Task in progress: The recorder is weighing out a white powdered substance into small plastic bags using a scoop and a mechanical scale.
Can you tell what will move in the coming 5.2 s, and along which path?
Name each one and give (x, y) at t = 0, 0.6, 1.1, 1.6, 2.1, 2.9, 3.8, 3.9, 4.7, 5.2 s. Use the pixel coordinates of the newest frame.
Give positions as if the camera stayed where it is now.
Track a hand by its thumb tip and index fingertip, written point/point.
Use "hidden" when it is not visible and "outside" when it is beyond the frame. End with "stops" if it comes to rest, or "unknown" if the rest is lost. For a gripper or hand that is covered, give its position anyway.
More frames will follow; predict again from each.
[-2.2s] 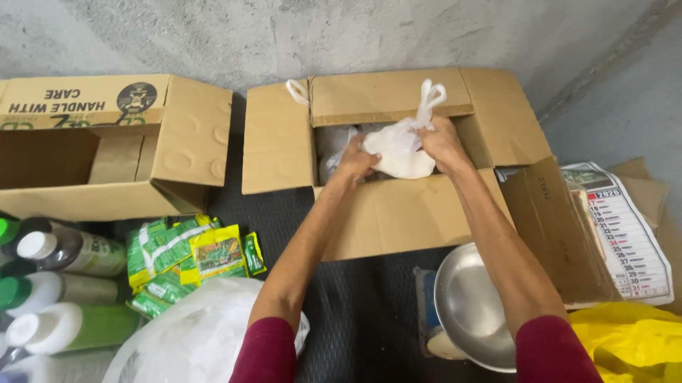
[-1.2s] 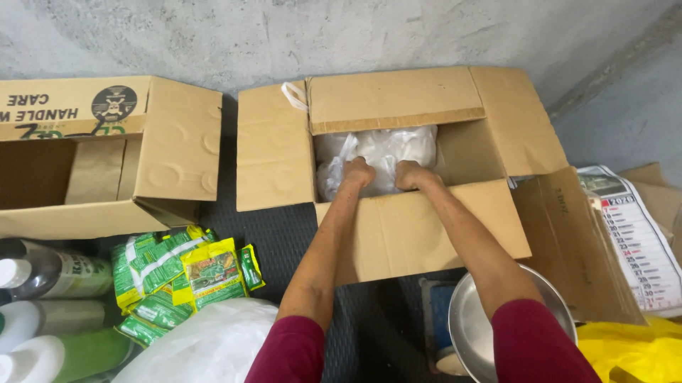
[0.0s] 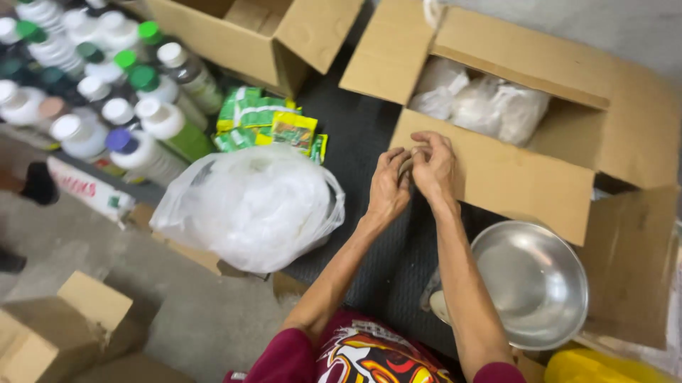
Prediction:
small clear plastic bag: hidden hidden (257, 186) (307, 202) (327, 194) (363, 173) (377, 225) stops
left hand: (404, 176)/(410, 154) (280, 209)/(277, 196) (223, 172)/(236, 166) (239, 164)/(240, 157) (343, 222)/(324, 159) (365, 252)/(361, 179) (341, 191)/(356, 185) (349, 185)/(368, 190) (346, 180)/(354, 187) (361, 199)/(365, 201)
right hand: (419, 150)/(417, 137) (331, 215)/(333, 198) (344, 206)/(345, 185) (357, 200)/(356, 206) (353, 191)/(349, 185) (384, 220)/(383, 219) (397, 254)/(389, 245) (419, 244)/(405, 232) (412, 247)/(404, 241) (415, 238)/(410, 227)

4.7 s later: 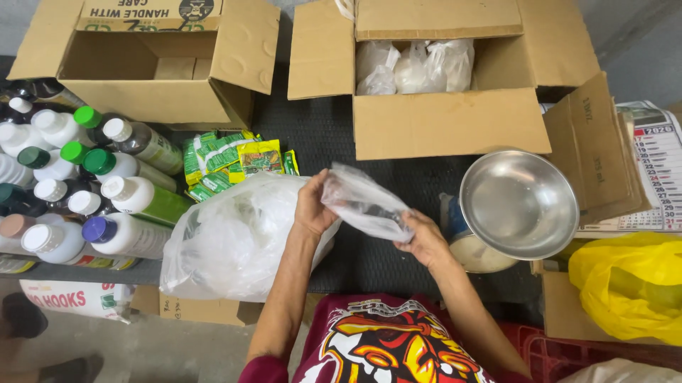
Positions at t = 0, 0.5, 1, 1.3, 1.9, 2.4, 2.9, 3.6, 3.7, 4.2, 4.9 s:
small clear plastic bag: (367, 203) (363, 205) (365, 202) (367, 203) (359, 193) (357, 200) (520, 203) (524, 207) (527, 209) (537, 214) (530, 215)
left hand: (320, 175)/(330, 179) (340, 188)/(345, 190) (321, 203)/(333, 176) (330, 217)/(341, 207) (319, 196)/(327, 178) (324, 186)/(332, 168) (474, 205)/(482, 176) (498, 224)/(501, 197) (503, 216)/(511, 187) (505, 206)/(524, 203) (506, 202)/(527, 200)
right hand: (402, 213)/(394, 211) (401, 202)/(393, 194) (415, 196)/(420, 177) (412, 195)/(418, 182) (391, 213)/(392, 181) (390, 237)/(383, 212) (546, 227)/(568, 197) (550, 224)/(538, 197) (560, 222)/(538, 199) (562, 229)/(553, 207) (537, 237)/(522, 219)

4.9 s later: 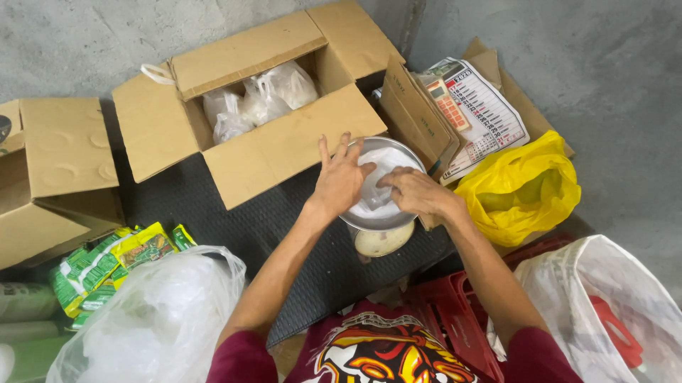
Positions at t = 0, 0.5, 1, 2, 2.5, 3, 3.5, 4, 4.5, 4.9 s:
small clear plastic bag: (380, 181) (378, 180) (373, 174) (394, 188) stops
red plastic scoop: (615, 330) (615, 330) (615, 330) (615, 330) (615, 330) (615, 330) (585, 313) (638, 353) (628, 357) (611, 354)
white woven sack: (597, 311) (597, 311) (597, 311) (597, 311) (655, 369) (658, 367) (650, 366) (651, 350) (655, 351) (656, 354)
left hand: (357, 179)/(373, 170) (357, 197)/(365, 197) (356, 185)/(364, 188) (471, 243)/(482, 228) (588, 298)/(606, 286) (572, 302)/(601, 268) (555, 329)/(585, 282) (550, 317)/(606, 292) stops
right hand: (395, 195)/(381, 186) (397, 193)/(381, 184) (392, 191)/(377, 181) (486, 240)/(488, 221) (597, 340)/(635, 323) (560, 367)/(555, 358) (595, 335)/(613, 314) (658, 355)/(655, 357) (641, 373)/(642, 361) (633, 377)/(629, 364)

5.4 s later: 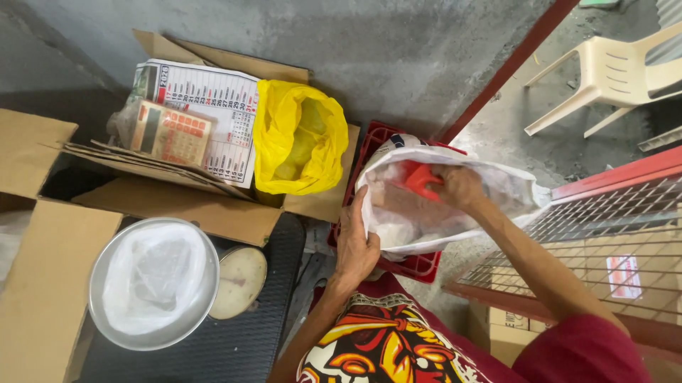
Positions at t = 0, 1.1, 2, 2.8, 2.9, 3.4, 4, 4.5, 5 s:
red plastic scoop: (420, 179) (404, 192) (417, 182) (422, 163) (419, 163) (430, 164) (274, 217) (159, 277) (118, 308)
white woven sack: (442, 200) (447, 190) (443, 199) (421, 197) (419, 195) (420, 189) (408, 206) stops
left hand: (369, 233)/(363, 185) (372, 220)/(374, 188) (368, 169)/(360, 142) (353, 162)/(341, 142) (358, 161)/(344, 144) (358, 152)/(349, 142) (172, 276)/(150, 263) (128, 317)/(105, 320) (110, 317)/(93, 317)
right hand: (427, 187)/(430, 171) (413, 197)/(416, 184) (436, 194)/(447, 187) (447, 181)/(459, 177) (445, 179)/(458, 176) (463, 178)/(476, 177) (316, 216)/(322, 203) (188, 260)/(184, 237) (142, 293)/(116, 283)

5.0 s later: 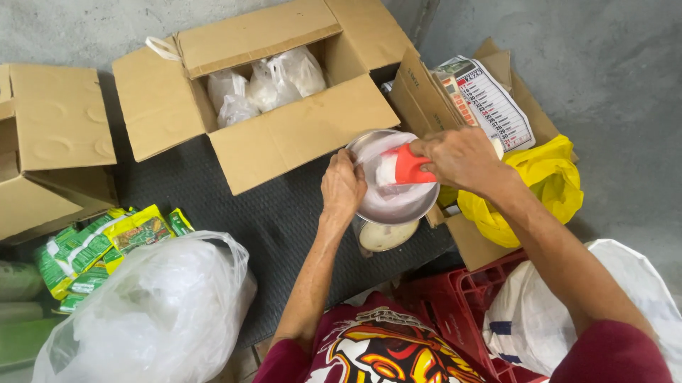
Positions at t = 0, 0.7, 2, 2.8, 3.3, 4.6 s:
red plastic scoop: (405, 166) (405, 165) (413, 159) (424, 159) (431, 167) (437, 168)
left hand: (358, 167)/(351, 158) (370, 161)/(368, 159) (380, 175)/(348, 142) (358, 169)/(350, 153) (387, 176)/(390, 171) (364, 171)/(364, 164)
right hand: (420, 172)/(415, 152) (426, 158)/(413, 148) (436, 167)/(427, 160) (457, 160)/(444, 155) (451, 173)/(446, 152) (460, 178)/(467, 164)

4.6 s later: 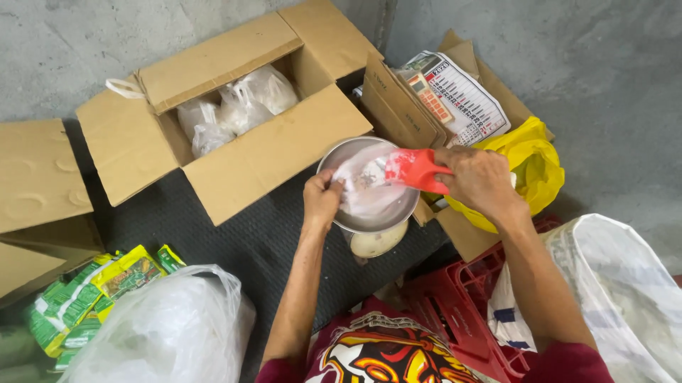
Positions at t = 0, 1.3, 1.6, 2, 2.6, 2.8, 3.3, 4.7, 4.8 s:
small clear plastic bag: (368, 184) (358, 186) (365, 184) (361, 169) (359, 175) stops
red plastic scoop: (410, 170) (399, 183) (403, 177) (420, 185) (519, 219) (585, 250) (646, 324) (568, 275) (567, 274)
white woven sack: (595, 293) (595, 293) (595, 293) (595, 293) (595, 293) (595, 293) (612, 309) (595, 311) (600, 313)
left hand: (343, 181)/(342, 174) (329, 196)/(331, 168) (344, 195)/(342, 164) (363, 194)/(355, 167) (460, 219)/(461, 204) (513, 242)/(518, 225) (568, 313)/(583, 315) (522, 272)/(524, 243) (521, 271)/(528, 240)
right hand: (434, 177)/(439, 162) (428, 194)/(424, 171) (427, 190)/(428, 172) (446, 204)/(453, 191) (538, 248)/(556, 245) (603, 285)/(621, 290) (660, 345)/(681, 346) (584, 289)/(585, 279) (581, 291)/(585, 281)

